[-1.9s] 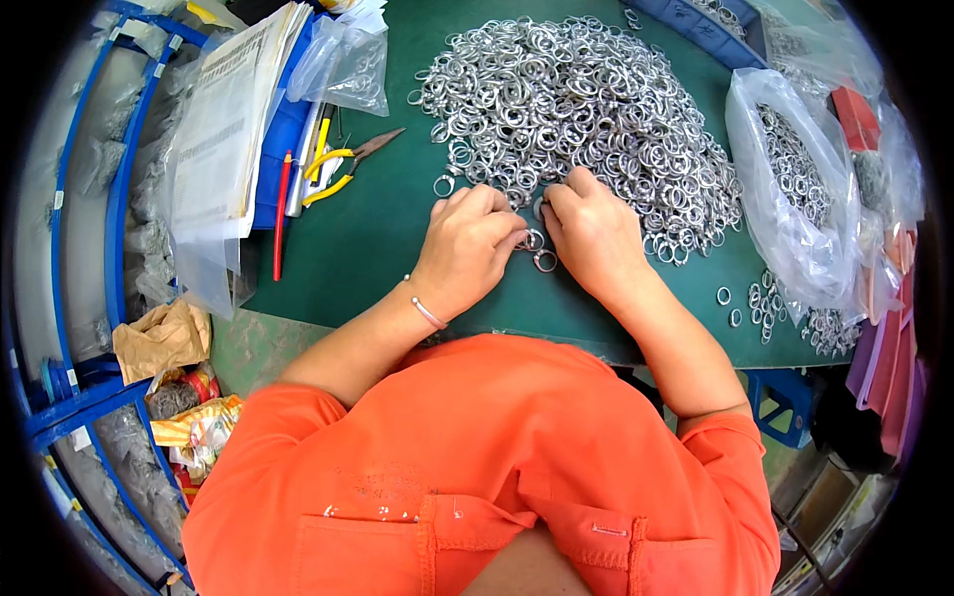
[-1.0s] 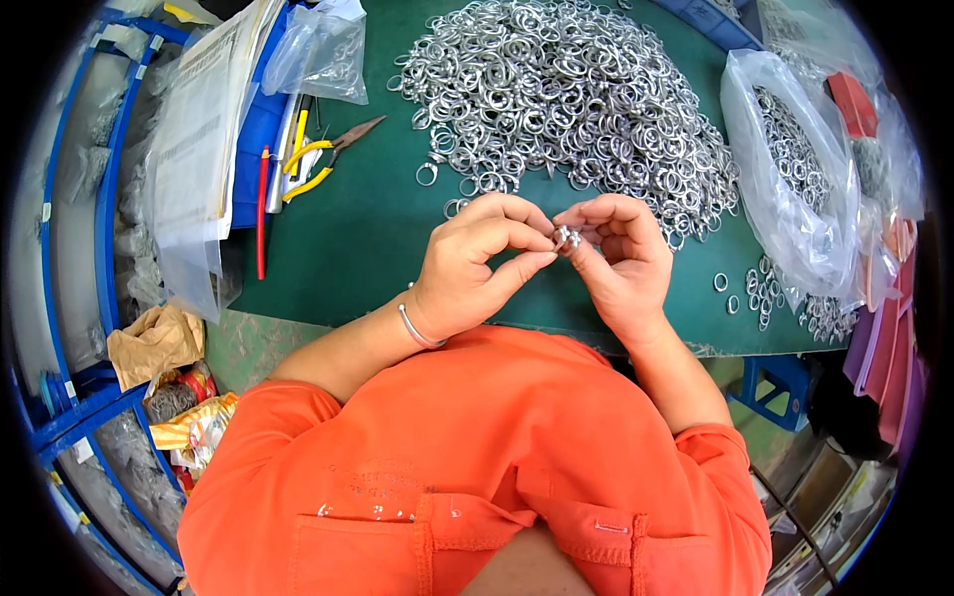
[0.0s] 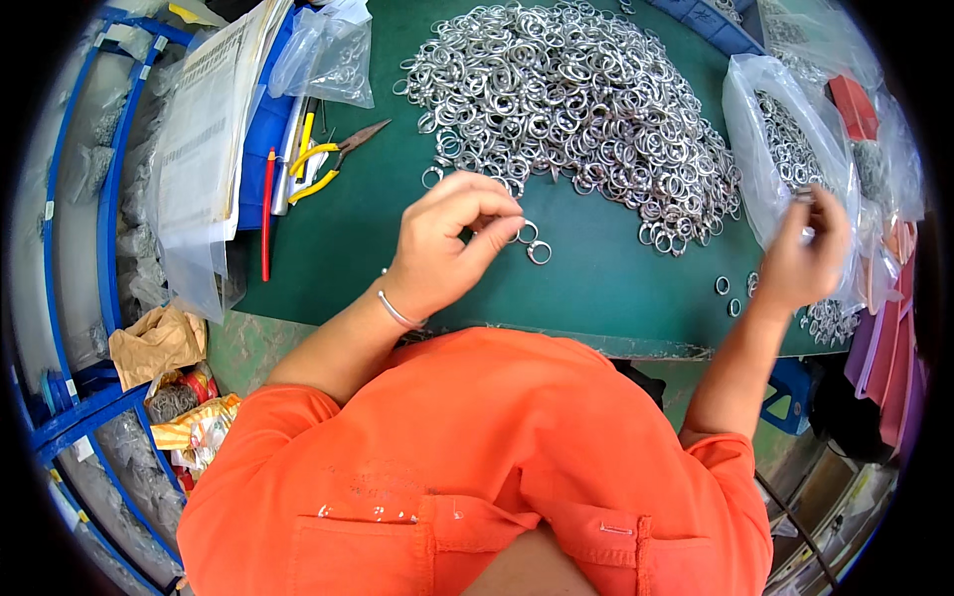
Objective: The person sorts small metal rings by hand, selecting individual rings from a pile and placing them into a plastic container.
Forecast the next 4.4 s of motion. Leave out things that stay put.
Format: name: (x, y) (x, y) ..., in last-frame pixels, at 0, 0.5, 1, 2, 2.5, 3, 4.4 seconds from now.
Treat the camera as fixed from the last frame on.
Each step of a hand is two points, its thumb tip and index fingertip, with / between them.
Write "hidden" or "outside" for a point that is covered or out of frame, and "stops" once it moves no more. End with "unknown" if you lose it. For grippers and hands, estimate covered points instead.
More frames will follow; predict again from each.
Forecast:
silver metal ring: (540, 252) (535, 259) (568, 259) (585, 238) (646, 230) hidden hidden
silver metal ring: hidden hidden hidden (497, 231) (517, 233) (523, 230) hidden
left hand: (518, 230)/(519, 218) (512, 226)/(519, 212) (544, 259)/(547, 250) (495, 233)/(498, 221) (515, 240)/(515, 223) (515, 239)/(512, 216) (524, 217)/(528, 200)
right hand: (792, 204)/(800, 187) (547, 252)/(550, 243) (565, 256)/(561, 251) (599, 234)/(594, 223) (673, 219)/(675, 205) (552, 234)/(552, 211) (616, 216)/(621, 193)

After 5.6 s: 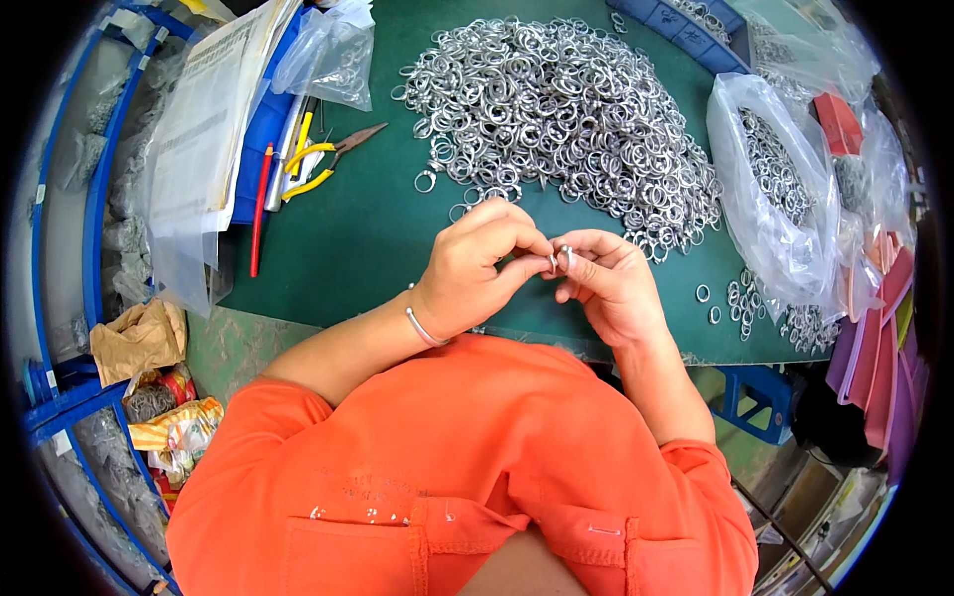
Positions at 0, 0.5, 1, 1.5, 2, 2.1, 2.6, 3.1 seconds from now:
silver metal ring: hidden hidden (512, 212) (537, 237) hidden hidden hidden hidden
left hand: (537, 258)/(541, 246) (480, 200)/(482, 179) (506, 217)/(504, 207) (517, 222)/(531, 231) (495, 215)/(496, 194) (500, 219)/(500, 197) (491, 230)/(497, 212) (536, 235)/(541, 220)
right hand: (566, 252)/(557, 240) (795, 203)/(805, 188) (545, 206)/(548, 199) (539, 239)/(531, 218) (758, 186)/(766, 167) (637, 196)/(639, 178) (547, 211)/(549, 206) (557, 245)/(560, 232)

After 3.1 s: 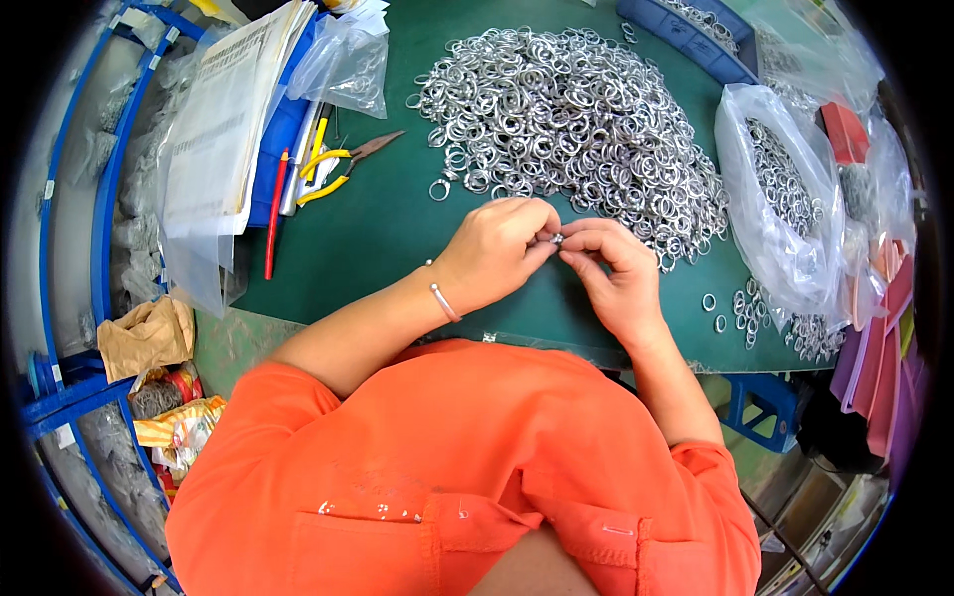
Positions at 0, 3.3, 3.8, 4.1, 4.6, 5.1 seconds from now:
silver metal ring: hidden (482, 263) (497, 243) (509, 245) (532, 278) (574, 202)
silver metal ring: hidden hidden (531, 234) (552, 251) (546, 275) (594, 195)
left hand: (547, 244)/(552, 230) (467, 187)/(441, 153) (489, 247)/(486, 235) (502, 249)/(504, 242) (524, 274)/(528, 268) (507, 257)/(514, 255)
right hand: (567, 254)/(571, 242) (619, 221)/(602, 202) (536, 243)/(538, 232) (551, 255)/(539, 239) (542, 275)/(528, 259) (591, 193)/(584, 181)

